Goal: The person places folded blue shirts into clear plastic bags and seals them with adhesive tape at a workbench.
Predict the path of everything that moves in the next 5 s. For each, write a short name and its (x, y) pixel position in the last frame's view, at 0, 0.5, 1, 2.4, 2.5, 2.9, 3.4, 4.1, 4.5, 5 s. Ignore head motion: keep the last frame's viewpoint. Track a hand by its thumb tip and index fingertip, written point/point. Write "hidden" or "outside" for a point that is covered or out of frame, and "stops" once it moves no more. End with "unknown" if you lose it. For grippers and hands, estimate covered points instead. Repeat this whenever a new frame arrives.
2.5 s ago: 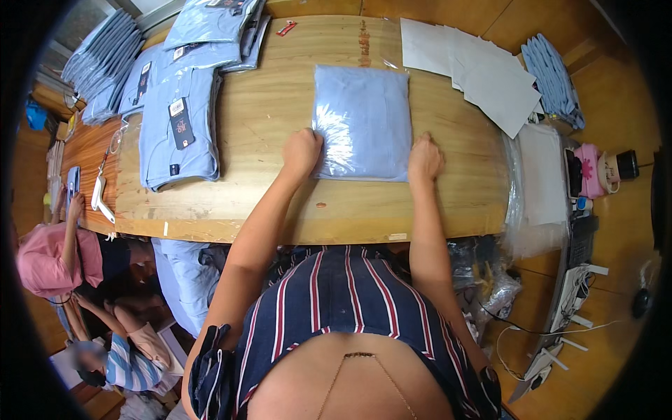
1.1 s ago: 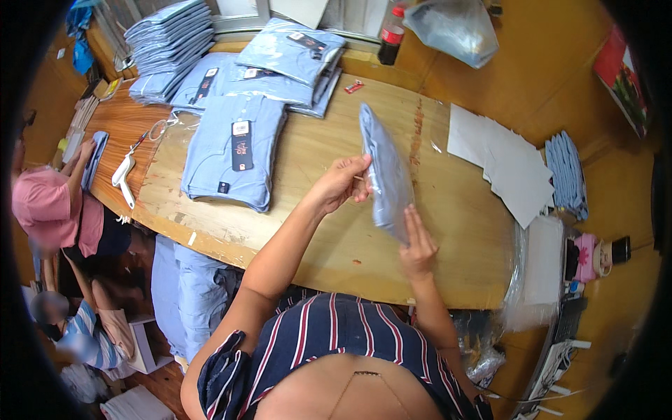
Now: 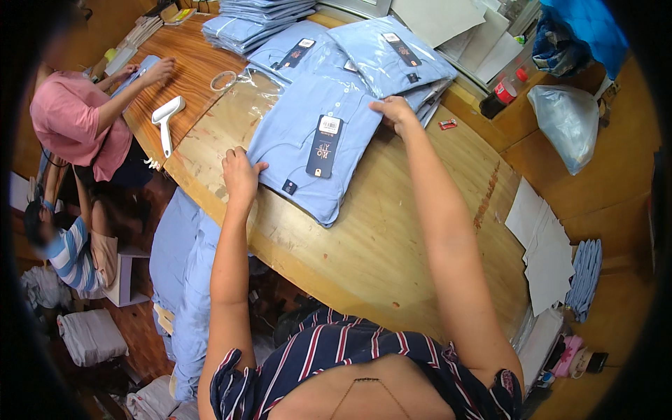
folded blue shirt with tag: (315, 142) (311, 146) (315, 142) (428, 260) (423, 277) (418, 279) (419, 275) (436, 284) stops
clear plastic bag: hidden hidden hidden hidden hidden hidden (530, 355) (536, 344) (483, 293) (486, 288)
white paper sheet: (540, 344) (540, 344) (540, 344) (540, 344) (540, 344) (540, 344) (540, 344) (543, 341) (493, 285) (496, 282)
left hand: (262, 165)/(243, 153) (261, 164)/(241, 145) (265, 160)/(246, 140) (369, 300)/(369, 289) (367, 314)/(370, 303) (360, 313)/(365, 301) (422, 278)/(440, 258) (456, 320)/(473, 315) (463, 285)/(477, 280) (461, 324)/(481, 320)
right hand: (367, 103)/(369, 104) (331, 158)/(323, 157) (348, 141)/(351, 142) (438, 310)/(438, 290) (429, 321)/(437, 303) (420, 343)/(430, 332) (510, 352)/(521, 352) (504, 361)/(516, 350) (472, 338)/(480, 327) (475, 343)/(484, 335)

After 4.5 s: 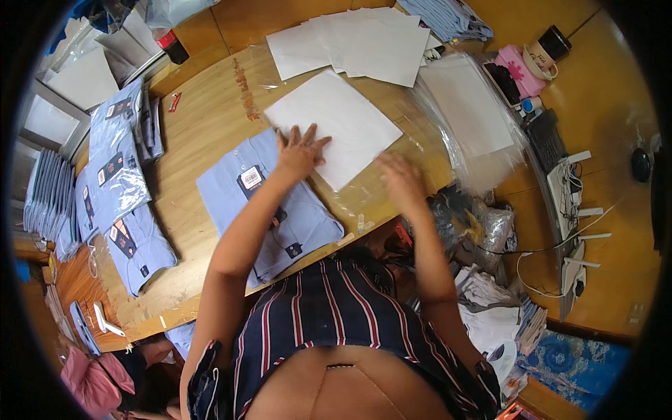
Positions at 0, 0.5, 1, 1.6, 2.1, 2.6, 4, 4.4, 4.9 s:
clear plastic bag: (341, 139) (346, 131) (347, 130) (352, 132) (352, 137) (352, 142) (353, 142) (353, 141) (361, 146)
white paper sheet: (333, 126) (339, 118) (340, 117) (346, 120) (346, 127) (347, 130) (348, 132) (347, 131) (356, 135)
left hand: (319, 157)/(328, 137) (368, 178)/(381, 152) (373, 191)/(388, 161) (388, 176)/(393, 164) (394, 185)/(405, 168) (395, 214)/(409, 203) (360, 159)/(360, 137) unknown
right hand: (387, 177)/(379, 162) (408, 173)/(405, 157) (412, 165)/(410, 163) (425, 197)/(423, 193) (425, 203)/(427, 198) (422, 203)/(423, 199) (373, 205)/(371, 195) (374, 201)/(373, 198) (387, 216)/(386, 208)

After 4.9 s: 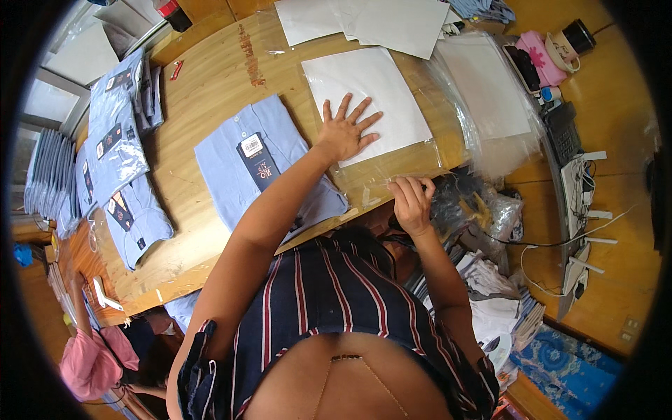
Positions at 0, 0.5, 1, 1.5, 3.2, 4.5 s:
clear plastic bag: (371, 117) (369, 115) (369, 118) (398, 160) (248, 166) (119, 60)
white paper sheet: (365, 104) (363, 102) (358, 103) (395, 148) (379, 8) (379, 8)
right hand: (395, 192)/(394, 183) (411, 187)/(409, 182) (438, 204)/(433, 196) (437, 203)/(439, 199) (325, 178)/(335, 142) (203, 71)/(177, 56)

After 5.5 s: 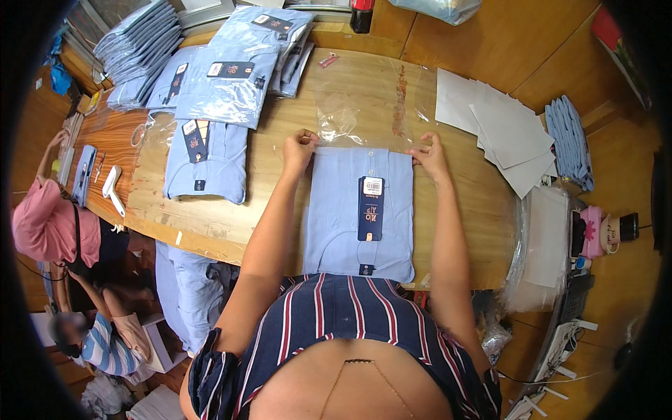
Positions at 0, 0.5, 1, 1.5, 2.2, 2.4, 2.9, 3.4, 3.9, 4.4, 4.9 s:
folded blue shirt with tag: (360, 213) (360, 213) (360, 213) (358, 220) (364, 147) (358, 189) (353, 213) stops
clear plastic bag: (364, 113) (365, 119) (369, 125) (360, 191) (367, 157) (364, 197) (364, 222) stops
left hand: (315, 142)/(316, 140) (315, 162)/(314, 160) (314, 154)/(318, 163) (298, 235)/(299, 245) (339, 238)/(336, 241) (375, 297)/(370, 288) (365, 219)/(372, 194) (361, 216)/(369, 193) unknown
right hand: (411, 150)/(418, 141) (413, 172)/(416, 170) (418, 172)/(417, 178) (411, 247)/(410, 251) (414, 239)/(414, 234) (401, 263)/(399, 249) (398, 262)/(387, 248) (402, 273)/(392, 264) (412, 267)/(407, 253) (408, 259)/(399, 246) (408, 259)/(399, 245)

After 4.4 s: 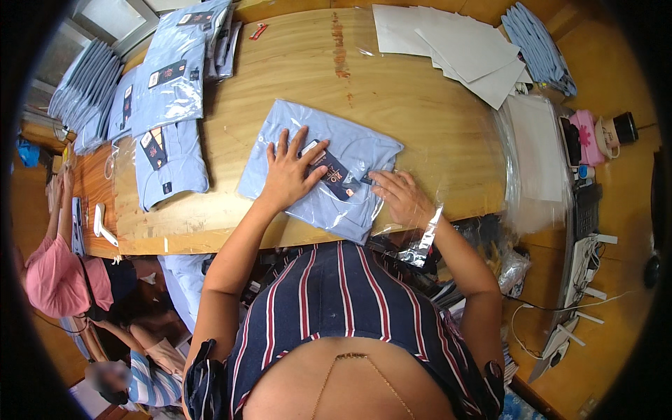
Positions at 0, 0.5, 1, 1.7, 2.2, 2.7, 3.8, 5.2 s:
folded blue shirt with tag: (320, 169) (321, 169) (321, 169) (321, 170) (323, 170) (359, 130) (331, 127) (336, 121)
clear plastic bag: (331, 174) (332, 175) (332, 175) (334, 175) (337, 174) (381, 116) (331, 141) (335, 121)
left hand: (325, 169)/(325, 143) (346, 145)/(349, 120) (377, 169)/(385, 135) (364, 174)/(391, 130) (385, 168)/(397, 142) (356, 78)/(338, 46) (292, 206)/(296, 197) (328, 162)/(319, 134)
right hand: (389, 200)/(375, 188) (389, 200)/(374, 188) (386, 207)/(369, 195) (397, 204)/(378, 188) (464, 218)/(462, 201) (397, 226)/(424, 161) (386, 199)/(385, 192) (346, 156)/(344, 132)

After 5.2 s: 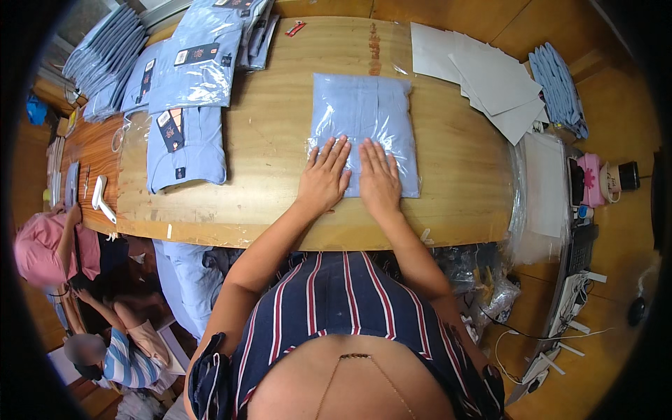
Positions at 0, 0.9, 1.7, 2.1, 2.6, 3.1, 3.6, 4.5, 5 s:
folded blue shirt with tag: (363, 132) (355, 112) (312, 148) (317, 143) (338, 123) (288, 107) (197, 28) stops
clear plastic bag: (363, 132) (355, 112) (312, 148) (317, 143) (338, 123) (288, 107) (197, 28) stops
folded blue shirt with tags: (186, 144) (186, 144) (186, 144) (186, 144) (186, 144) (186, 144) (192, 140) (182, 160) (198, 149)
left hand: (350, 171)/(344, 142) (313, 161)/(314, 139) (276, 183)/(274, 161) (311, 194)/(289, 165) (316, 138)/(304, 137) (251, 119)/(277, 123) (163, 177)/(152, 180) (147, 160)/(140, 153) (120, 227)/(118, 229)
right hand: (368, 167)/(369, 144) (366, 187)/(369, 152) (347, 200)/(343, 172) (344, 177)/(365, 144) (366, 172)/(387, 137) (368, 144)/(349, 123) (227, 60)/(234, 54) (206, 143)/(206, 144) (277, 165)/(259, 140)

